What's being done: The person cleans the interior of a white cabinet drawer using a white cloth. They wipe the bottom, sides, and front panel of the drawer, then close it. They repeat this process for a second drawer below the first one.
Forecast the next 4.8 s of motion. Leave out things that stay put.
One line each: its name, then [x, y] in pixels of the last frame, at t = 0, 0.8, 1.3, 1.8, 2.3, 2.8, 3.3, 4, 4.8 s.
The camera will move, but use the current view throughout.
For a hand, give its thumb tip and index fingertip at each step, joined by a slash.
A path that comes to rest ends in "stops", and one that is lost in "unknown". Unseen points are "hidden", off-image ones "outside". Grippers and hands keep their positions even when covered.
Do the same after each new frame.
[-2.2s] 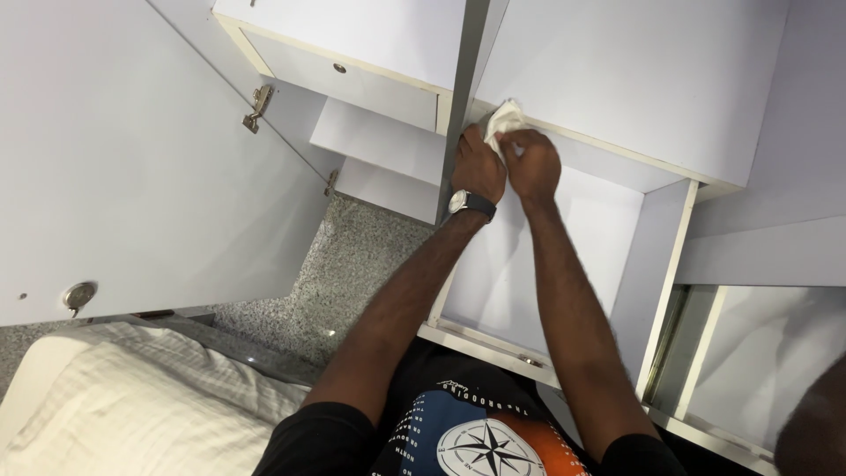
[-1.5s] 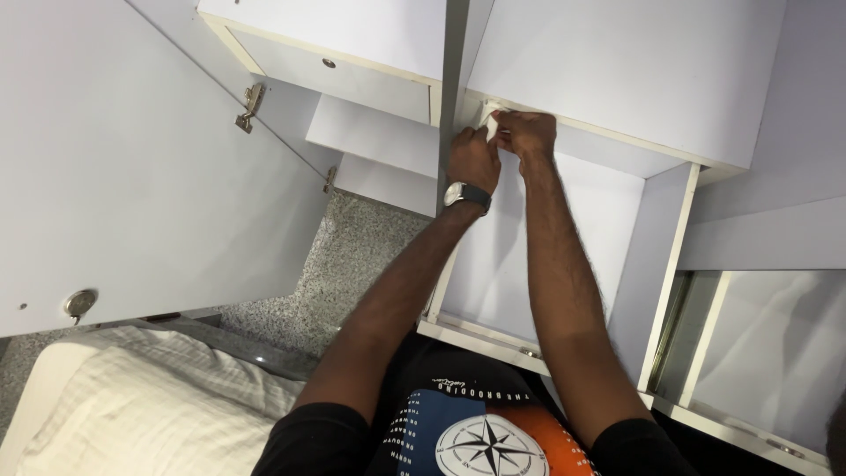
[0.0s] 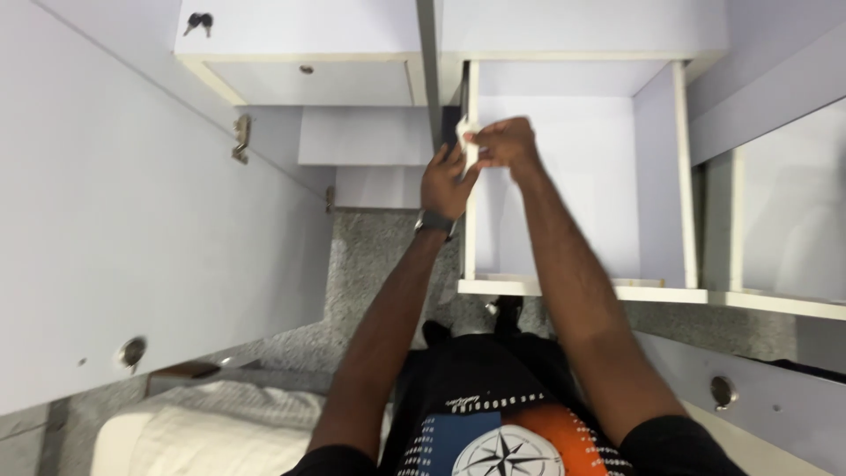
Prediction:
white cloth: [467, 143] [504, 234] [529, 234] [552, 274] [566, 279] [596, 282] [644, 282] [677, 284] [696, 276]
left hand: [479, 166]/[466, 153] [503, 256]/[497, 245] [516, 244]/[513, 233] [540, 273]/[546, 256] [550, 281]/[548, 269] [585, 284]/[585, 280] [625, 290]/[627, 284] [649, 291]/[658, 287] [684, 255]/[712, 244]
right hand: [467, 133]/[479, 138] [499, 226]/[513, 234] [537, 234]/[542, 240] [560, 264]/[553, 251] [570, 281]/[568, 264] [603, 290]/[602, 268] [652, 296]/[647, 273] [687, 296]/[684, 274] [725, 282]/[738, 261]

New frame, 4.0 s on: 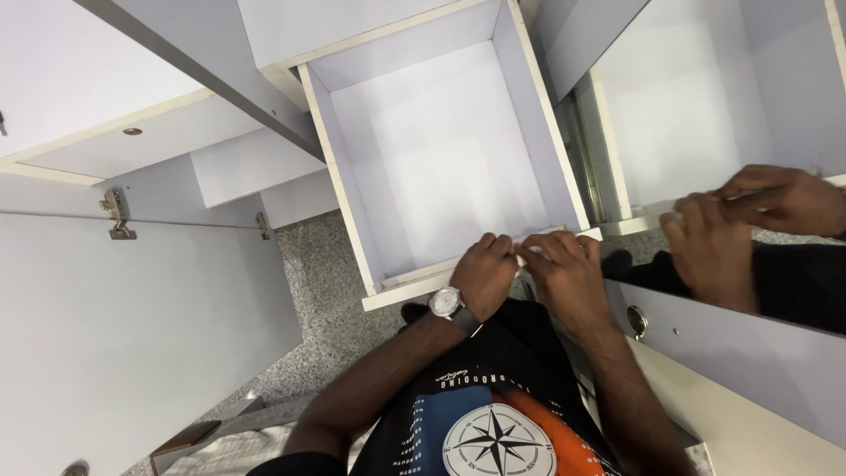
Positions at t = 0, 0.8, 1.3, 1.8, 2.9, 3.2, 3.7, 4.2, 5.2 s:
white cloth: [520, 260] [522, 254] [512, 201] [470, 56] [477, 64] [486, 92] [503, 145] [515, 186] [540, 233]
left hand: [499, 272]/[507, 266] [513, 233]/[535, 215] [504, 189]/[512, 157] [455, 35]/[463, 4] [465, 60]/[479, 56] [478, 81]/[486, 79] [497, 138]/[505, 136] [503, 179]/[522, 173] [537, 222]/[548, 218]
right hand: [528, 272]/[518, 251] [544, 256]/[550, 232] [512, 202]/[534, 170] [474, 87]/[482, 62] [480, 82]/[490, 57] [491, 103]/[498, 84] [510, 155]/[511, 151] [517, 197]/[520, 198] [541, 248]/[544, 245]

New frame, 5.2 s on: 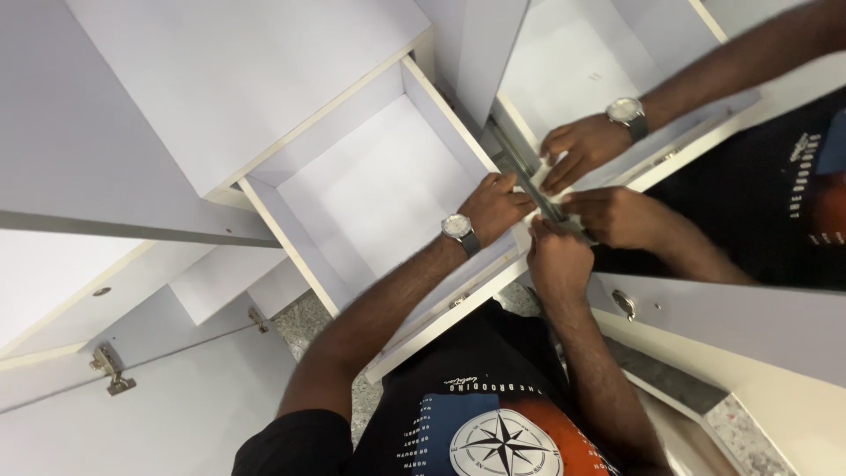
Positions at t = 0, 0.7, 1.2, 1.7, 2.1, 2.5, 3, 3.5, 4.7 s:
white cloth: [529, 219] [517, 197] [436, 172] [408, 162] [415, 161] [422, 153] [422, 154] [423, 145] [318, 190]
left hand: [523, 211]/[532, 205] [493, 194]/[495, 173] [434, 164]/[430, 163] [415, 178]/[388, 168] [406, 162]/[385, 141] [410, 159]/[387, 146] [407, 155]/[405, 162] [410, 162]/[397, 155] [379, 216]/[349, 213]
right hand: [533, 232]/[535, 228] [533, 216]/[530, 207] [461, 176]/[455, 170] [434, 176]/[429, 164] [431, 176]/[427, 164] [430, 182]/[427, 162] [427, 184]/[422, 160] [426, 181]/[416, 154] [336, 200]/[313, 196]

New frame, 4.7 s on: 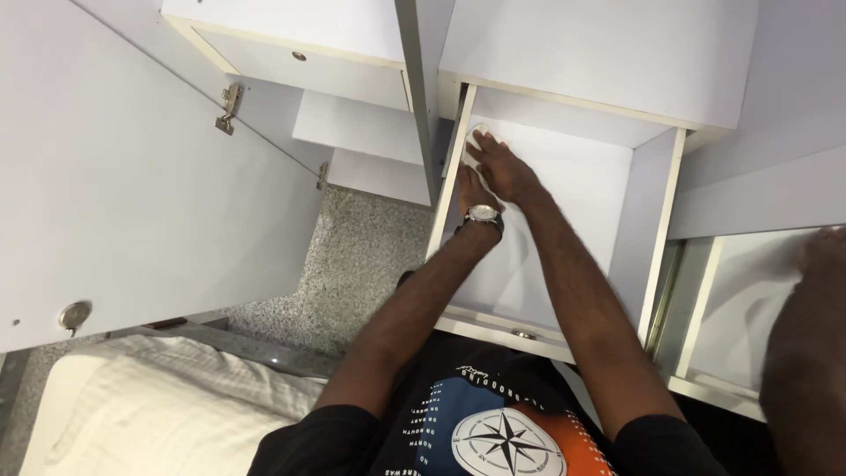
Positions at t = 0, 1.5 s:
white cloth: [475, 143] [572, 199]
left hand: [500, 209]/[477, 182] [564, 244]/[554, 205]
right hand: [481, 165]/[467, 144] [584, 224]/[590, 204]

